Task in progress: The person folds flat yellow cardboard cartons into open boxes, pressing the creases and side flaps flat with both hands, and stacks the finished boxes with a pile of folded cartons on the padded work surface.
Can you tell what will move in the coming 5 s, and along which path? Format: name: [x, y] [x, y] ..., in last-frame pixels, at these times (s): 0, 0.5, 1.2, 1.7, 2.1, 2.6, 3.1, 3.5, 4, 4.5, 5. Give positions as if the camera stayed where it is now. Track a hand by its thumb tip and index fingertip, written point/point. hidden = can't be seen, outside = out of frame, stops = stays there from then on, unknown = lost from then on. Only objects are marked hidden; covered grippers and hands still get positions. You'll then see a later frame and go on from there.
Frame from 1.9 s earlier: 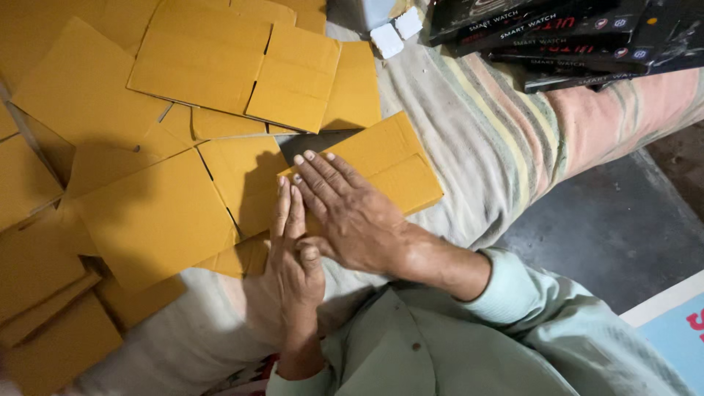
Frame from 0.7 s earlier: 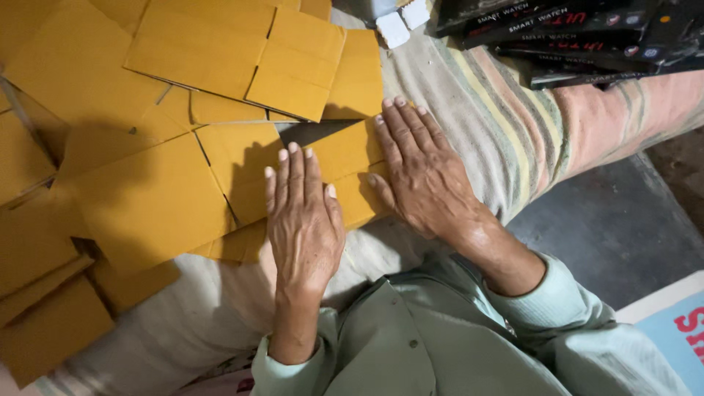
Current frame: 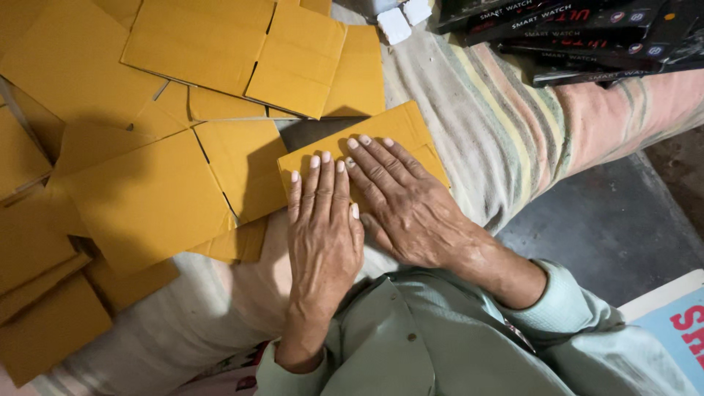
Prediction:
left hand: [354, 206]/[336, 163] [345, 204]/[327, 157] [354, 217]/[330, 154] [366, 234]/[326, 163] [352, 197]/[330, 146] [376, 228]/[337, 157] [339, 186]/[312, 144] [350, 179]/[324, 135] [337, 160]/[321, 133] [331, 157]/[321, 143] [337, 157]/[326, 137]
right hand: [368, 217]/[352, 161] [365, 205]/[346, 155] [378, 200]/[357, 149] [380, 199]/[360, 148] [363, 207]/[344, 150] [369, 232]/[357, 152] [376, 158]/[385, 106] [366, 153]/[372, 102] [359, 137]/[370, 113] [370, 136]/[374, 121] [368, 134]/[379, 122]

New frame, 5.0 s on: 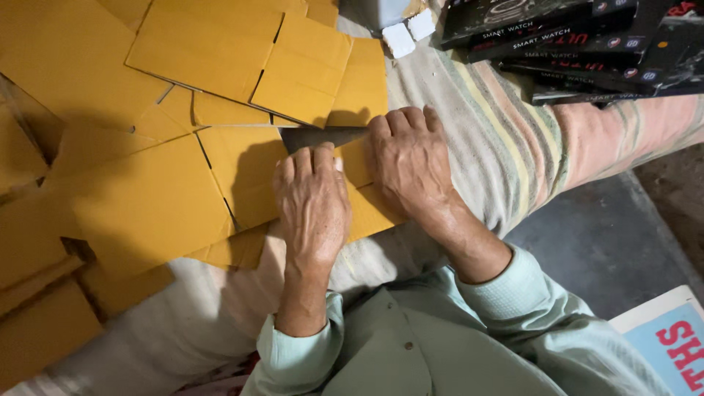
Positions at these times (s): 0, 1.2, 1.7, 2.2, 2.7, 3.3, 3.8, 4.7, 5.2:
left hand: [339, 166]/[329, 146] [347, 165]/[327, 151] [332, 167]/[323, 143] [332, 169]/[328, 138] [347, 166]/[325, 143] [337, 166]/[325, 139] [341, 166]/[327, 140] [340, 170]/[328, 142] [354, 169]/[327, 144]
right hand: [371, 145]/[381, 133] [373, 157]/[382, 135] [394, 138]/[392, 111] [392, 145]/[387, 116] [372, 157]/[390, 115] [378, 139]/[384, 110] [375, 148]/[385, 116] [382, 138]/[388, 111] [370, 157]/[389, 120]

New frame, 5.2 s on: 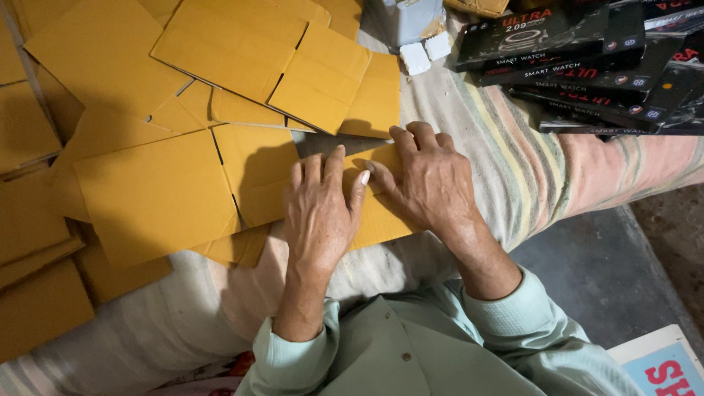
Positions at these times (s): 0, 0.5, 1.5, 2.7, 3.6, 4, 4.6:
left hand: [361, 177]/[337, 150] [351, 173]/[339, 153] [339, 175]/[333, 148] [344, 184]/[338, 145] [360, 182]/[354, 148] [361, 183]/[360, 149] [366, 185]/[353, 149]
right hand: [378, 167]/[399, 133] [389, 161]/[399, 140] [404, 148]/[407, 132] [389, 151]/[397, 127] [402, 151]/[403, 137] [382, 160]/[404, 145] [397, 152]/[403, 138]

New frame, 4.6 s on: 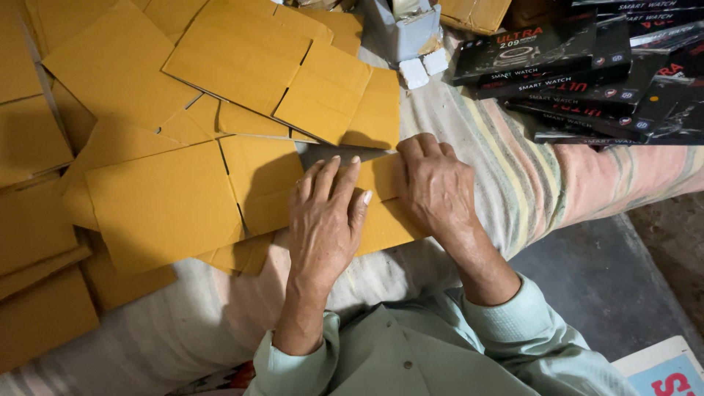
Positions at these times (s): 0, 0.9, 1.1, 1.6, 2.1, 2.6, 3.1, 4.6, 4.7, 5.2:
left hand: [367, 194]/[354, 159] [352, 196]/[352, 159] [350, 195]/[349, 157] [369, 207]/[348, 166] [374, 227]/[352, 174] [359, 214]/[340, 172] [366, 214]/[345, 172] [357, 213]/[333, 175] [372, 212]/[348, 174] [362, 216]/[341, 178]
right hand: [397, 162]/[403, 149] [396, 173]/[395, 137] [364, 202]/[392, 143] [389, 183]/[389, 140] [390, 205]/[386, 150] [394, 197]/[395, 149] [374, 206]/[376, 159] [391, 203]/[400, 150] [382, 202]/[394, 153] [366, 211]/[364, 170]

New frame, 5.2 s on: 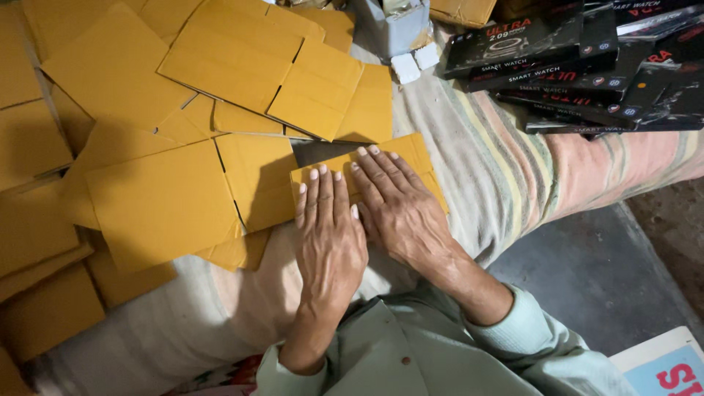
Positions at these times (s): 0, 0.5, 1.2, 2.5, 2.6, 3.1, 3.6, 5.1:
left hand: [357, 210]/[335, 173] [353, 188]/[340, 152] [337, 169]/[333, 165] [342, 169]/[327, 174] [349, 168]/[332, 162] [350, 173]/[340, 142] [356, 184]/[345, 146] [382, 255]/[339, 178]
right hand: [361, 205]/[358, 164] [359, 186]/[354, 146] [364, 158]/[369, 153] [364, 162]/[376, 153] [360, 167]/[375, 150] [353, 178]/[355, 135] [361, 182]/[363, 136] [379, 207]/[385, 150]

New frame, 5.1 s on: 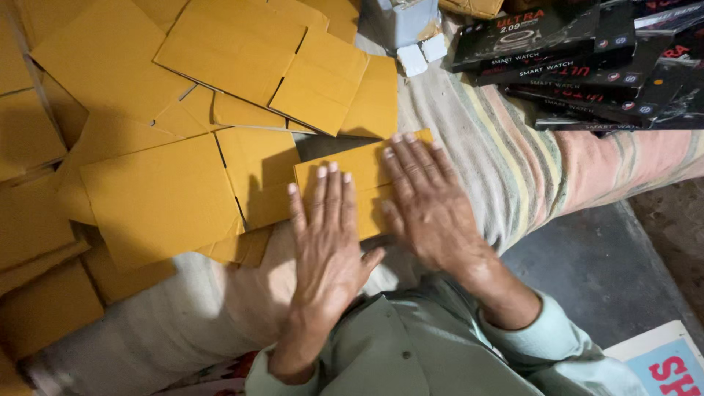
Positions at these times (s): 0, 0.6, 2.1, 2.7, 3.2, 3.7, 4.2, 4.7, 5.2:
left hand: [386, 252]/[343, 173] [314, 191]/[300, 176] [353, 235]/[310, 209] [357, 228]/[331, 192] [350, 234]/[348, 219] [358, 204]/[344, 164] [377, 223]/[357, 148] [342, 190]/[295, 153] [345, 206]/[302, 176]
right hand: [384, 203]/[391, 146] [411, 164]/[436, 126] [415, 189]/[410, 161] [393, 184]/[400, 138] [461, 175]/[445, 149] [419, 210]/[425, 181] [410, 232]/[398, 205] [396, 175]/[435, 116] [378, 198]/[419, 132]

